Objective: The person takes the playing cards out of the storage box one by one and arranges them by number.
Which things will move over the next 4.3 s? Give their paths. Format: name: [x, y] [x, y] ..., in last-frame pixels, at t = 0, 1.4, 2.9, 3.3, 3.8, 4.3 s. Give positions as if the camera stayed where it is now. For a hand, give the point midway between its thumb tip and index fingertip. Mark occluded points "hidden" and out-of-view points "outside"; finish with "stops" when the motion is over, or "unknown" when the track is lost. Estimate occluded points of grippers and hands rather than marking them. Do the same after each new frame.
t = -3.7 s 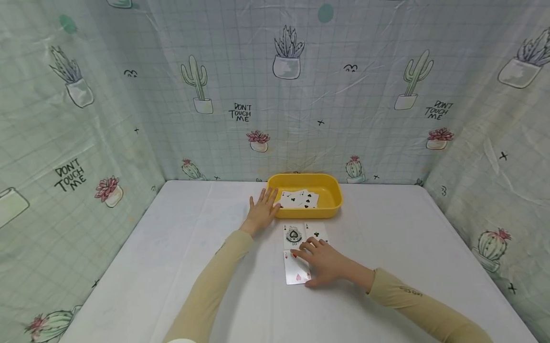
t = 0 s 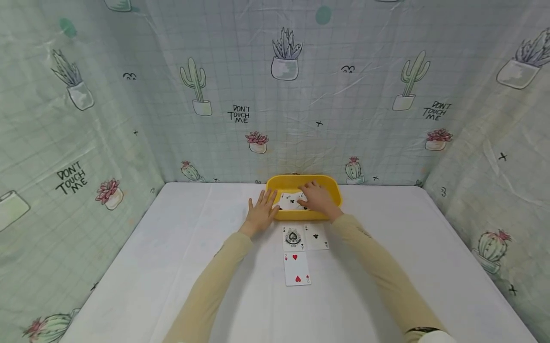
two of clubs playing card: [296, 200] [293, 199] [293, 197] [298, 195] [301, 191] [305, 187]
right hand: [297, 195] [291, 198] [291, 196] [299, 194] [301, 191] [306, 188]

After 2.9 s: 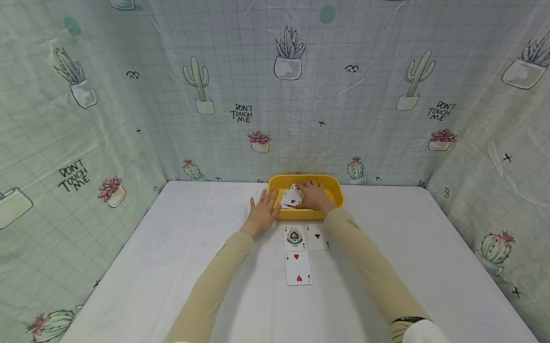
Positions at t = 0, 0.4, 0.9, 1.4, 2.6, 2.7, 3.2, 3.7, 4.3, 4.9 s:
two of clubs playing card: [296, 196] [301, 195] [303, 191] [308, 187] [324, 216] [325, 221] [326, 238] [326, 259] [325, 268] [325, 268]
right hand: [293, 196] [301, 194] [303, 191] [308, 187] [325, 217] [326, 221] [329, 239] [328, 258] [327, 268] [328, 269]

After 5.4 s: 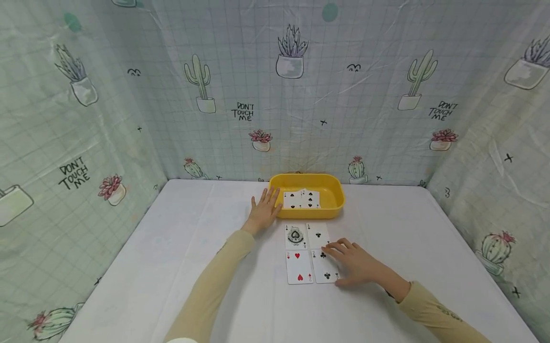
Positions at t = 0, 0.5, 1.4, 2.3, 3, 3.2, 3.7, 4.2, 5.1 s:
right hand: [326, 266] [325, 240] [320, 210] [304, 195] [297, 199] stops

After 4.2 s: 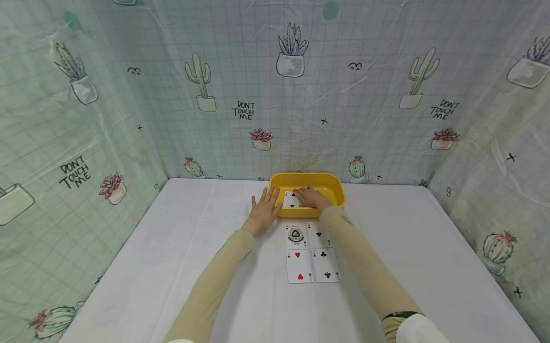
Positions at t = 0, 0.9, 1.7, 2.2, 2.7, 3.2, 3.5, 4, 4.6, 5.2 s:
two of spades playing card: [293, 199] [294, 195] [300, 188] [301, 185] [306, 188] [316, 196] [322, 202] [339, 217] [348, 241] [352, 259]
right hand: [295, 198] [294, 195] [298, 189] [301, 186] [305, 189] [315, 196] [321, 202] [338, 219] [347, 242] [350, 259]

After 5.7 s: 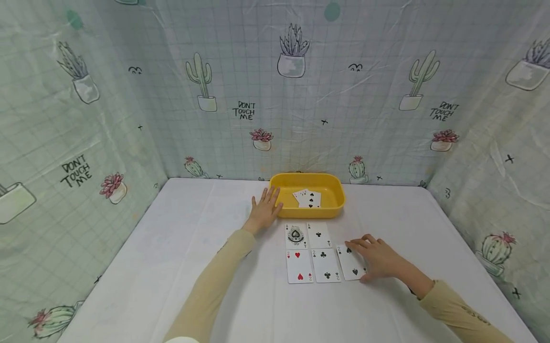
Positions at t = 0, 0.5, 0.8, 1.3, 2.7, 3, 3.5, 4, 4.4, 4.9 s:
right hand: [351, 262] [353, 262] [353, 263] [353, 264] [342, 211] [337, 204] [326, 193] [317, 190] [312, 194] [310, 198]

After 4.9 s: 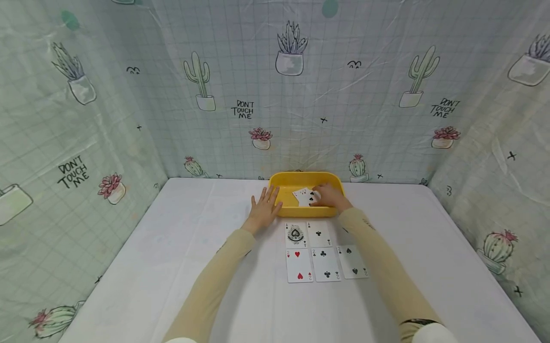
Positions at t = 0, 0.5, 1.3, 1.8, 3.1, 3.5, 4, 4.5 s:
three of spades playing card: [312, 198] [312, 199] [313, 197] [315, 193] [319, 187] [322, 193] [321, 204] [313, 227]
right hand: [310, 197] [308, 199] [311, 197] [310, 193] [316, 188] [319, 194] [317, 207] [309, 229]

